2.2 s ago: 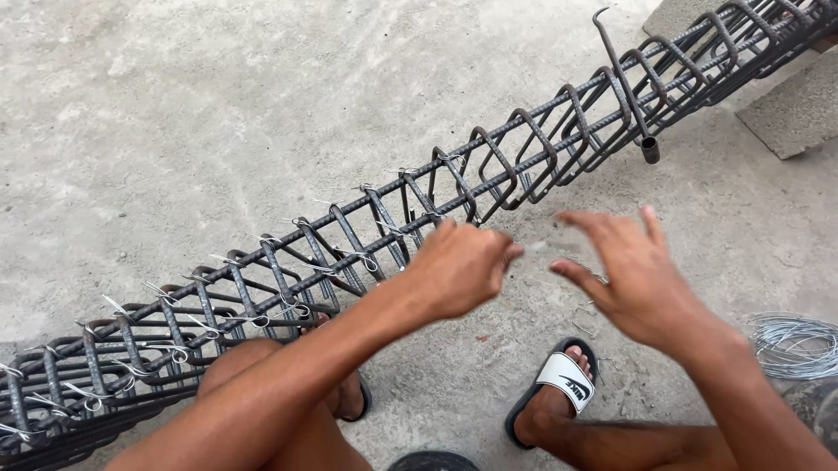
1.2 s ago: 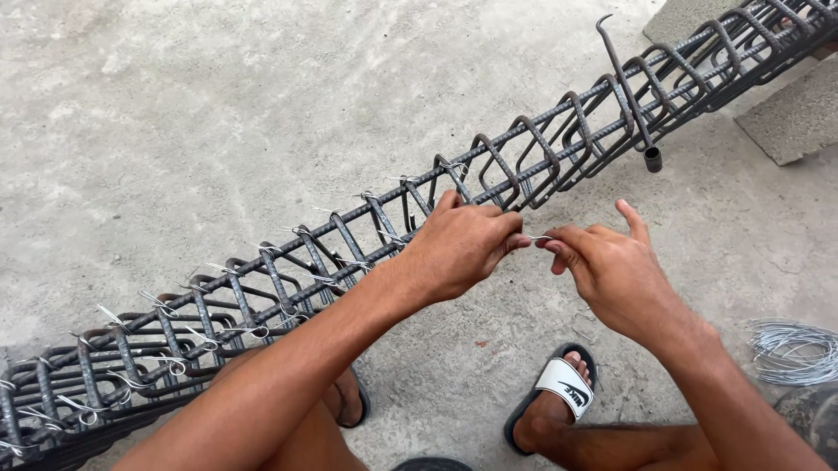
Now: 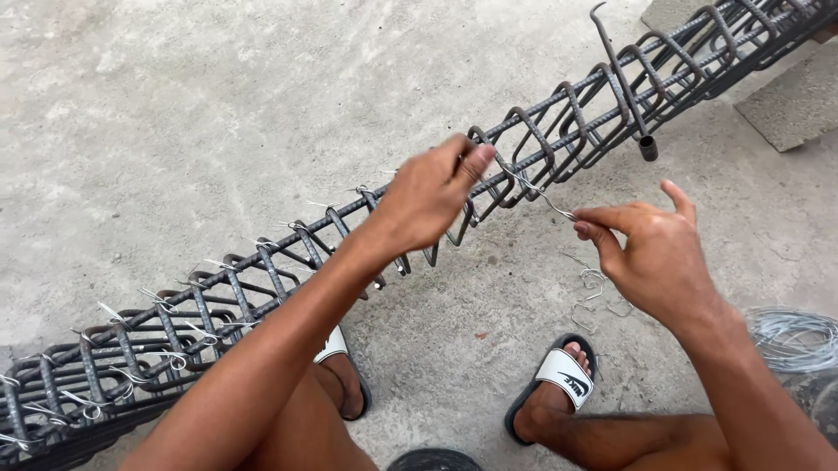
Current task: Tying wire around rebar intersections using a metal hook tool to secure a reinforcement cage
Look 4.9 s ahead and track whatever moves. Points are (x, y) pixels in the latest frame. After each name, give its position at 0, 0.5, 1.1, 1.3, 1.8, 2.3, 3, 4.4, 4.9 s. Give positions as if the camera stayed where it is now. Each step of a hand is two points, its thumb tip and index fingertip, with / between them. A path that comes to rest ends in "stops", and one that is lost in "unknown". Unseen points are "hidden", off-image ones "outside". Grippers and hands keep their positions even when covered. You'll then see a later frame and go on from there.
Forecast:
folded piece of tie wire: (534, 190) (524, 212) (506, 226) (497, 255) (524, 213) (489, 218) hidden (440, 158) (441, 158)
left hand: (486, 150)/(480, 172) (502, 175)/(491, 213) (483, 185)/(484, 219) (490, 225)/(481, 257) (424, 146)/(420, 163) (430, 172)/(419, 180) (448, 173)/(437, 181) (435, 185)/(416, 181) (416, 195)/(417, 193)
right hand: (591, 233)/(578, 223) (568, 243)/(561, 234) (549, 259)/(541, 252) (526, 288)/(521, 282) (559, 247)/(558, 244) (529, 233)/(528, 235) (546, 233)/(556, 239) (610, 129)/(641, 98) (612, 151)/(621, 149)

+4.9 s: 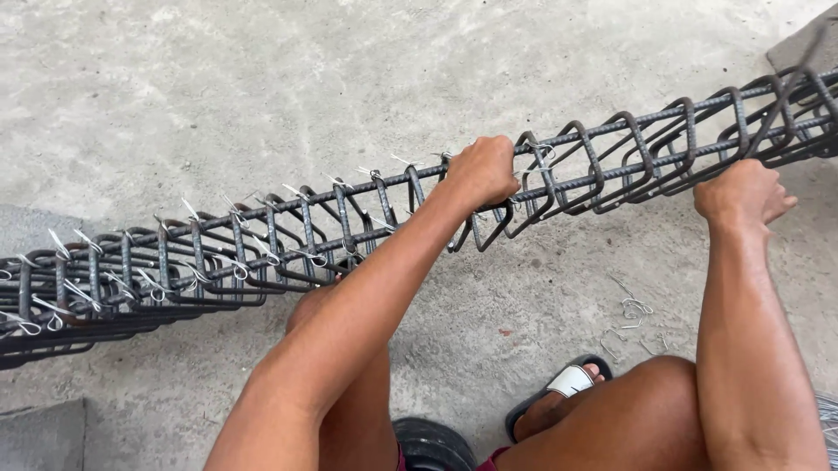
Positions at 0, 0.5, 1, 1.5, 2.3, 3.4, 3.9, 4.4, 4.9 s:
metal hook tool with T-handle: (778, 107) (745, 180) (571, 275) (532, 248) (664, 192) (705, 153) (739, 154) (732, 141) (756, 139)
folded piece of tie wire: (537, 154) (542, 147) (536, 141) (540, 134) (546, 146) (564, 181) (563, 184) stops
left hand: (498, 185)/(500, 184) (521, 189)/(506, 199) (514, 185)/(509, 186) (523, 184)/(512, 188) (537, 164)/(512, 135) (547, 188)/(525, 191) (544, 187)/(524, 193) (542, 187)/(522, 191) (533, 183)/(517, 191)
right hand: (717, 192)/(729, 192) (707, 216)/(692, 226) (536, 322)/(541, 291) (509, 294)/(513, 271) (644, 257)/(643, 251) (701, 206)/(717, 217) (735, 206)/(745, 217) (734, 176)/(753, 171) (759, 183)/(782, 176)

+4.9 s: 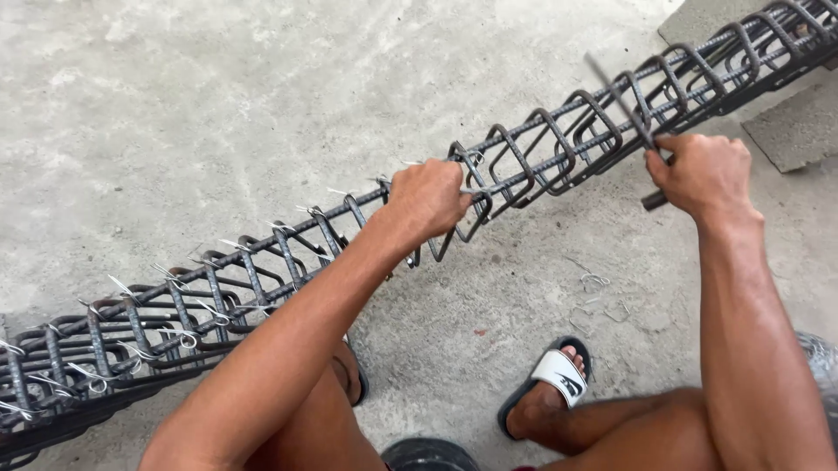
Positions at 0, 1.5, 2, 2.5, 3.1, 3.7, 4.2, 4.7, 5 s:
metal hook tool with T-handle: (635, 123) (601, 121) (587, 123) (588, 119) (578, 122) stops
folded piece of tie wire: (481, 191) (478, 192) (505, 182) (498, 167) (494, 174) (539, 169) (496, 217) (480, 214) (480, 213)
left hand: (460, 195)/(446, 206) (464, 199)/(446, 207) (494, 194)/(475, 215) (486, 177)/(495, 196) (499, 158)/(509, 169) (543, 154)/(540, 167) (457, 192)/(448, 189) (443, 190)/(445, 186) (443, 184)/(444, 184)
right hand: (649, 158)/(665, 149) (615, 152)/(622, 149) (604, 159)/(609, 155) (601, 158)/(610, 130) (545, 165)/(533, 178) (552, 195)/(539, 199) (527, 230)/(524, 231) (492, 220)/(482, 216) (490, 219)/(485, 219)

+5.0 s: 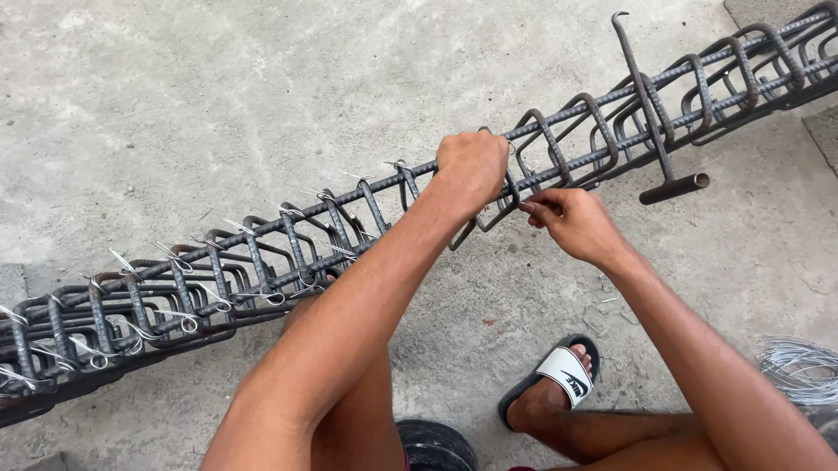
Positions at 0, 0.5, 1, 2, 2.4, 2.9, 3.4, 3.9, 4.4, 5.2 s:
folded piece of tie wire: (520, 203) (526, 202) (525, 207) (545, 181) (529, 197) (525, 193) (526, 193) (529, 192) (534, 205) hidden
left hand: (482, 166)/(483, 167) (488, 171)/(476, 169) (490, 172)/(482, 173) (519, 199)/(522, 209) (500, 180)/(499, 189) (499, 182)/(499, 191) (501, 185)/(501, 196) (501, 185)/(500, 192) (516, 210)/(509, 204) (527, 219)/(513, 201)
right hand: (530, 212)/(524, 210) (530, 214)/(538, 211) (526, 204)/(540, 193) (537, 201)/(550, 173) (569, 198)/(551, 196) (546, 194)/(533, 188) (542, 191)/(532, 189) (538, 189)/(531, 188) (523, 179)/(520, 182) (505, 178)/(521, 183)

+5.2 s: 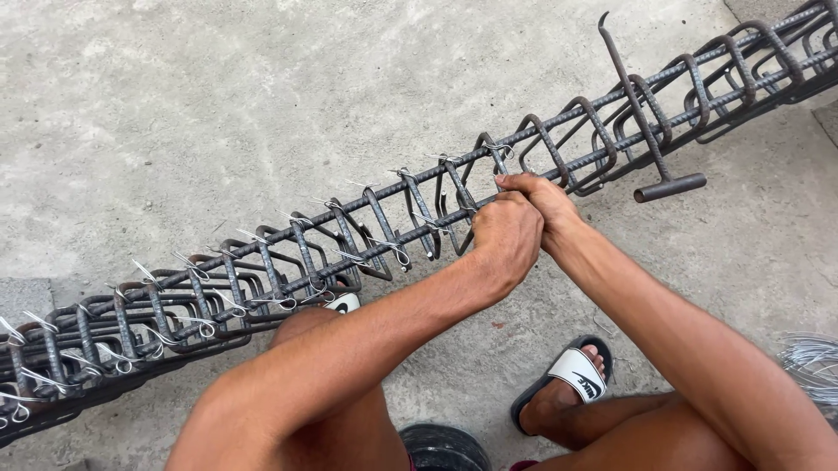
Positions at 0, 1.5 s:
metal hook tool with T-handle: (636, 106) (643, 74)
left hand: (519, 221)/(504, 203) (495, 162)/(490, 168)
right hand: (493, 181)/(509, 186) (648, 171)/(669, 134)

